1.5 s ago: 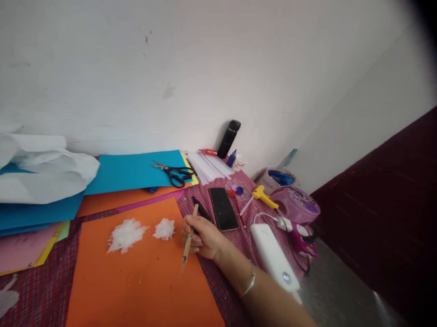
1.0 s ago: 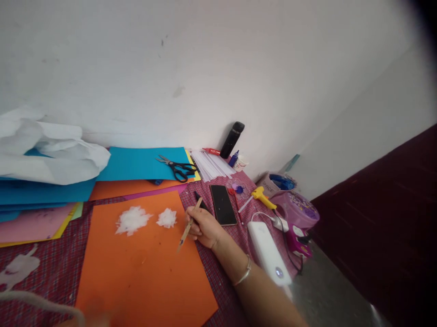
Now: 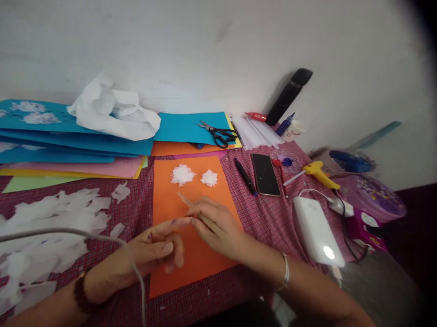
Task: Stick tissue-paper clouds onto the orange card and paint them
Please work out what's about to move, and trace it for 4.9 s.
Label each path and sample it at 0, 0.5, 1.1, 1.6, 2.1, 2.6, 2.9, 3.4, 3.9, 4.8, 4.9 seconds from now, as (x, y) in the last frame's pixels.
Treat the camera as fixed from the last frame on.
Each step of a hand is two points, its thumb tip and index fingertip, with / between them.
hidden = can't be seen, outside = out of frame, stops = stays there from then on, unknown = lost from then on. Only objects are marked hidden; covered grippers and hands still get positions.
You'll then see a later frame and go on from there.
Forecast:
thin wooden paintbrush: (198, 213) (208, 220) (213, 220) (208, 213) (209, 212) (210, 219) (212, 221) (211, 220) stops
left hand: (171, 246)/(188, 220) (169, 249)/(191, 218) (184, 260)/(196, 223) (180, 260)/(192, 224) (180, 258)/(190, 222) (184, 266)/(192, 221) (184, 268)/(193, 223) (179, 274)/(196, 225) (157, 264)/(192, 227) (177, 244)/(195, 225) (177, 245)/(194, 226)
right hand: (193, 218)/(186, 221) (195, 217)/(192, 219) (205, 220)/(204, 225) (204, 220)/(203, 222) (200, 214)/(198, 219) (199, 217)/(195, 221) (202, 217)/(198, 222) (206, 221)/(202, 225) (204, 222)/(203, 224) (199, 219)/(199, 224) (200, 218)/(199, 223)

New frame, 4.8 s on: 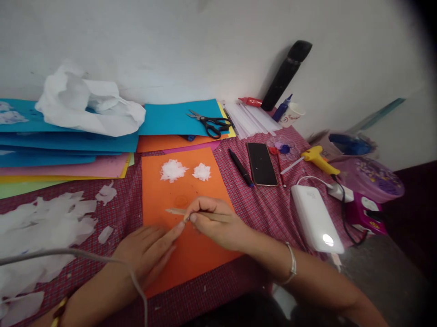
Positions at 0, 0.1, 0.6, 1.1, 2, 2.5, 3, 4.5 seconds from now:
thin wooden paintbrush: (199, 214) (200, 215) (214, 214) (197, 221) (206, 228) (200, 246) (200, 251) (198, 237)
small white tissue piece: (106, 193) (106, 193) (106, 193) (106, 193) (106, 193) (106, 193) (105, 195) (164, 249)
left hand: (169, 244)/(185, 225) (170, 245)/(185, 225) (164, 244)/(185, 229) (165, 242)/(185, 229) (171, 264)/(194, 262) (86, 206)/(74, 227) (106, 196)/(110, 187) (162, 252)/(173, 237)
right hand: (189, 218)/(189, 223) (190, 217)/(189, 223) (201, 214)/(206, 225) (189, 223)/(184, 231) (185, 228)/(192, 238) (181, 249)/(180, 258) (176, 259)/(182, 266) (163, 255)/(179, 249)

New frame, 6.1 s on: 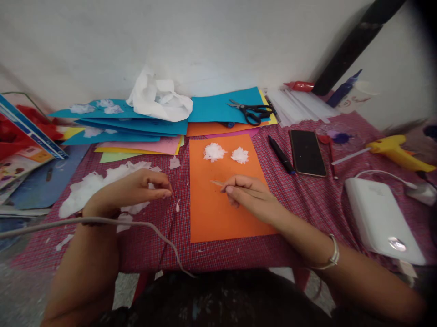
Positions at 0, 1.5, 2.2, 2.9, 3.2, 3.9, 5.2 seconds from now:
small white tissue piece: (175, 163) (175, 163) (176, 163) (175, 163) (175, 163) (175, 163) (202, 179)
left hand: (170, 192)/(165, 196) (160, 165)/(154, 165) (174, 161)/(172, 162) (171, 157)/(172, 156) (152, 162)/(149, 163) (159, 166)/(158, 165) (203, 179)/(200, 162)

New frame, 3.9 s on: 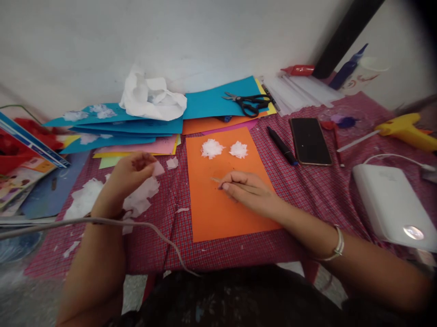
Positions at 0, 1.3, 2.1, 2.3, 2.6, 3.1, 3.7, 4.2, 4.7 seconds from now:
thin wooden paintbrush: (236, 185) (237, 181) (247, 170) (262, 157) (259, 153) (254, 155) (243, 141) (241, 143) (240, 144)
small white tissue piece: (172, 163) (199, 178) (223, 174) (208, 156) (205, 159) (211, 161) (218, 163) stops
left hand: (155, 168)/(155, 166) (199, 178)/(196, 161) (221, 172)/(214, 172) (207, 156)/(202, 153) (201, 163)/(201, 168) (209, 158)/(211, 165) (213, 163)/(214, 170) (213, 167)/(215, 168) unknown
right hand: (223, 186)/(223, 192) (224, 182)/(222, 187) (235, 177)/(234, 172) (249, 157)/(244, 154) (248, 149)/(238, 157) (244, 152)/(238, 161) (233, 140)/(227, 147) (234, 142)/(228, 150) (230, 143)/(228, 154)

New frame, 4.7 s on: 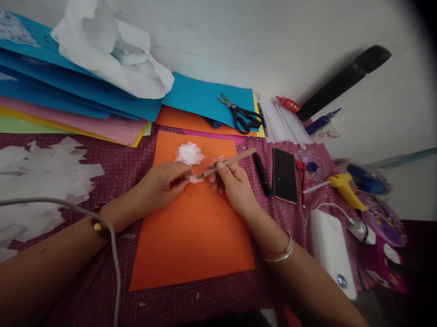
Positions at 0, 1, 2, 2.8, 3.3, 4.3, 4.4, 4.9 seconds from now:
thin wooden paintbrush: (227, 163) (222, 164) (225, 163) (229, 163) (235, 164) (221, 184) (221, 183) (229, 181)
small white tissue piece: (192, 180) (190, 189) stops
small white tissue piece: hidden hidden hidden hidden hidden (176, 176) (173, 180) (191, 189)
right hand: (217, 160)/(209, 170) (209, 164)/(204, 176) (215, 162)/(210, 173) (217, 161)/(212, 170) (222, 163)/(216, 170) (204, 186)/(198, 191) (205, 185)/(198, 189) (212, 181)/(205, 185)

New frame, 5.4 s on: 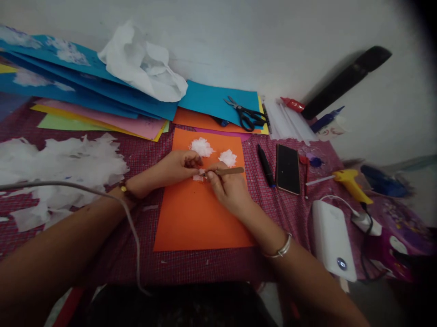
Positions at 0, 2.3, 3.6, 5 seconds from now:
thin wooden paintbrush: (225, 172) (241, 160) (234, 172) (253, 159)
small white tissue piece: hidden (139, 140) (210, 175) (210, 175)
left hand: (204, 172)/(202, 171) (140, 140)/(134, 141) (203, 177)/(203, 173) (212, 172)/(203, 179)
right hand: (208, 173)/(203, 177) (228, 158)/(225, 164) (218, 174)/(224, 171) (238, 153)/(235, 166)

